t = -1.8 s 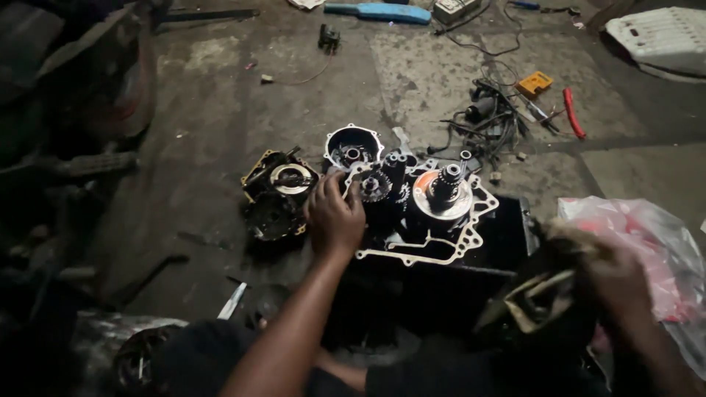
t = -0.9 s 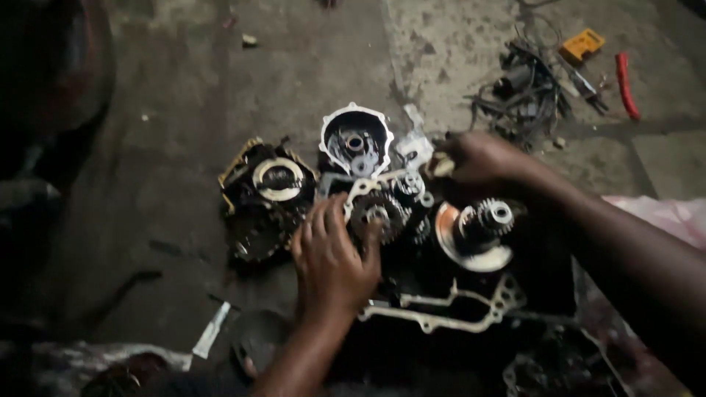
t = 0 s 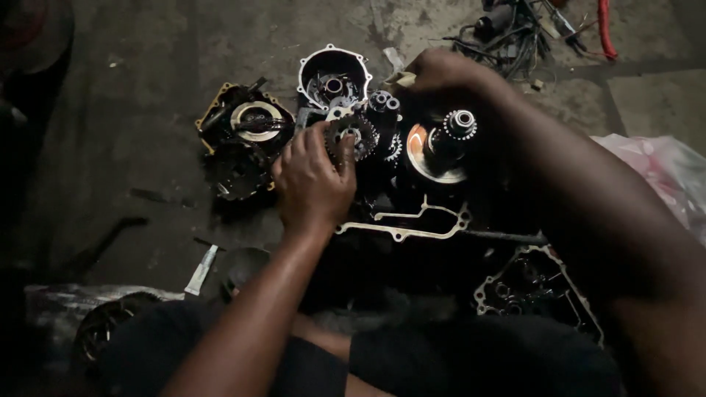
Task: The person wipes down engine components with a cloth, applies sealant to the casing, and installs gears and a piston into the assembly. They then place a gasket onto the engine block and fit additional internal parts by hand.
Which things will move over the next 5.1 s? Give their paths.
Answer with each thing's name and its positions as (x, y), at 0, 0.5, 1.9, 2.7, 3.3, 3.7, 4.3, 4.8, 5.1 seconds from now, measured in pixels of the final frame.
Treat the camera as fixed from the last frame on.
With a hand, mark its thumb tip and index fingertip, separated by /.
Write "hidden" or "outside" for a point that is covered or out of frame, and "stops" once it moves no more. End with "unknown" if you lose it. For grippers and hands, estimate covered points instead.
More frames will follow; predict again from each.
dirty khaki rag: (430, 94) (473, 122) (432, 101) (447, 100) (429, 97) (457, 107) (459, 101) (460, 110) (461, 112)
right hand: (405, 92)/(407, 81) (446, 108)/(445, 89) (421, 105)/(417, 97) (409, 115)/(393, 112) (392, 100)/(370, 101) (430, 127)/(414, 123) (421, 122)/(400, 112) (416, 114)/(406, 121) (422, 127)/(420, 122)

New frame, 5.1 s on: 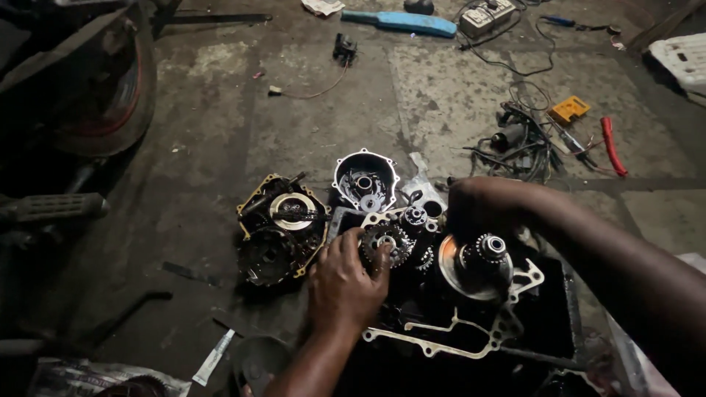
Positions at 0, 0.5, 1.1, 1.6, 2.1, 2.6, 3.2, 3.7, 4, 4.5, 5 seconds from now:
dirty khaki rag: (496, 223) (529, 220) (513, 206) (479, 215) (486, 218) (450, 214) (468, 215) (504, 210) (534, 196) (637, 243) (517, 280)
right hand: (454, 234)/(452, 227) (467, 177)/(457, 160) (475, 176)/(493, 166) (460, 217)/(454, 193) (467, 226)/(450, 196) (439, 226)/(426, 202) (445, 222)/(430, 191) (455, 195)/(457, 207) (521, 183)/(519, 148) (644, 219)/(642, 169) (534, 290)/(524, 279)

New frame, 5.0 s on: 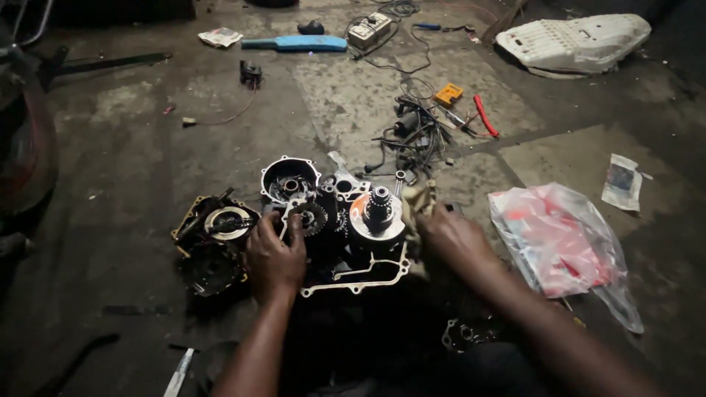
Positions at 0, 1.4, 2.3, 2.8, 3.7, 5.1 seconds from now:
dirty khaki rag: (421, 226) (478, 237) (483, 252) (413, 297) (146, 279) (144, 332)
small grey cloth: hidden hidden hidden hidden outside (389, 359)
left hand: (296, 217)/(275, 218) (300, 218)/(280, 221) (299, 219)/(280, 221) (299, 217)/(280, 217) (147, 316)/(101, 297) (303, 337)/(297, 318)
right hand: (434, 230)/(427, 224) (464, 212)/(474, 194) (472, 217)/(462, 195) (408, 329)/(396, 312) (454, 373)/(444, 336) (440, 320)/(434, 310)

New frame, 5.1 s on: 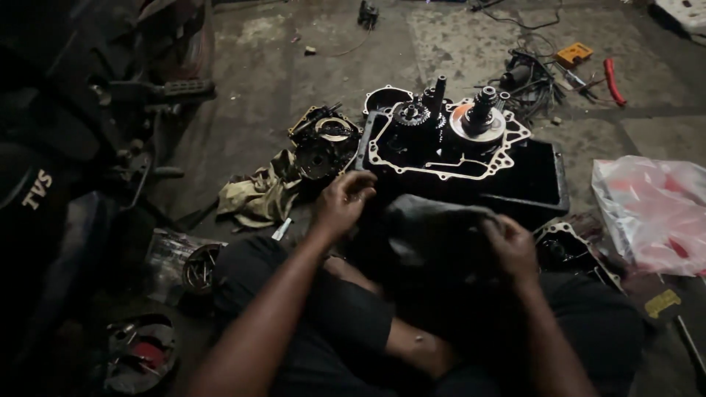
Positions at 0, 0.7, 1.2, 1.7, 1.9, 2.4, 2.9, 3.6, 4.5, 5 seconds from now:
small grey cloth: (436, 234) (388, 247) (373, 237) (379, 250) (367, 257) (367, 266) (358, 265) hidden (375, 267) (375, 267)
silver sealant tube: (281, 229) (281, 229) (281, 229) (281, 229) (281, 229) hidden hidden (406, 224) (443, 192) (461, 183)
left hand: (375, 190)/(372, 177) (393, 219)/(413, 200) (389, 236)/(389, 217) (333, 221)/(324, 213) (273, 229)/(262, 226) (273, 231)/(269, 226) (263, 237)/(258, 237) (382, 242)/(401, 215) (424, 193)/(424, 185) (451, 192)/(452, 173)
right hand: (485, 225)/(480, 221) (401, 240)/(406, 197) (381, 269)/(382, 231) (397, 266)/(396, 254) (386, 262)/(386, 242) (383, 262)/(384, 251) (380, 266)/(377, 247) (404, 234)/(404, 223) (469, 210)/(463, 191) (455, 208)/(453, 183)

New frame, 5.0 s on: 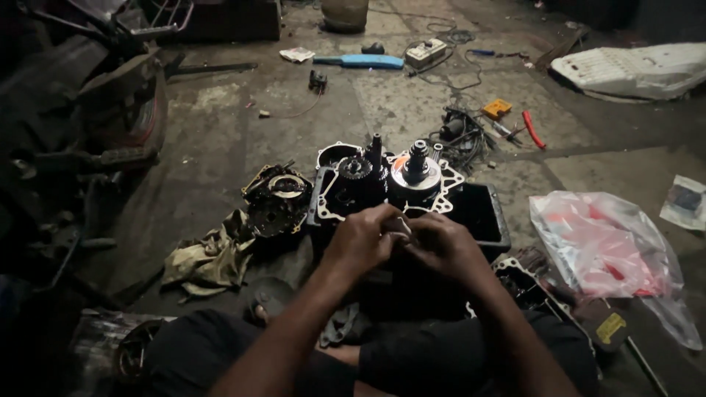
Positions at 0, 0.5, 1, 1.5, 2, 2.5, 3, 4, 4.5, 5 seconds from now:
silver sealant tube: (402, 227) (464, 190) (448, 196) (452, 192) (454, 186) (459, 179) (471, 182) (467, 185) (454, 198) (440, 200)
left hand: (400, 234)/(399, 217) (366, 169)/(365, 162) (356, 165)/(357, 161) (361, 168)/(362, 162) (362, 170)/(364, 165) (363, 170)/(364, 165) (362, 171)/(364, 167) (363, 171)/(365, 167) (312, 197)/(310, 188) (306, 235)/(304, 212)
right hand: (407, 250)/(402, 226) (451, 191)/(456, 179) (433, 198)/(430, 183) (446, 202)/(441, 174) (439, 191)/(445, 171) (453, 189)/(451, 167) (464, 188)/(462, 167) (461, 196)/(459, 174) (448, 211)/(439, 182) (435, 216)/(430, 188)

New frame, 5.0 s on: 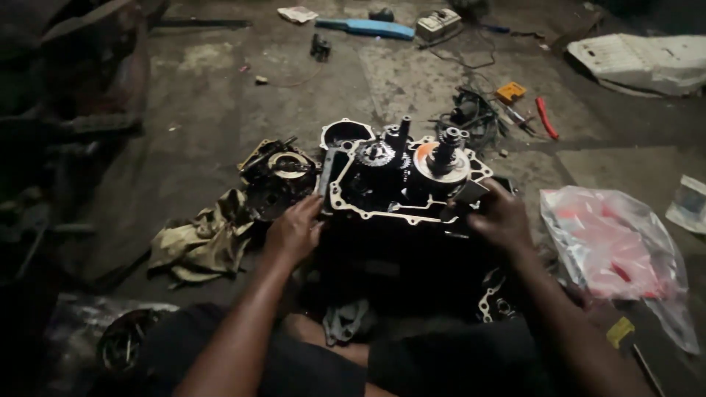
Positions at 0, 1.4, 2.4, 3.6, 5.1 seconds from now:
silver sealant tube: (466, 197) (475, 198) (448, 198) (436, 186) (389, 176)
left hand: (322, 222)/(321, 197) (328, 177)/(327, 183) (328, 186)/(325, 182) (328, 183)/(329, 178) (330, 190)/(329, 180)
right hand: (469, 218)/(467, 186) (476, 217)/(471, 195) (443, 214)/(446, 196) (435, 204)/(430, 181) (385, 190)/(394, 173)

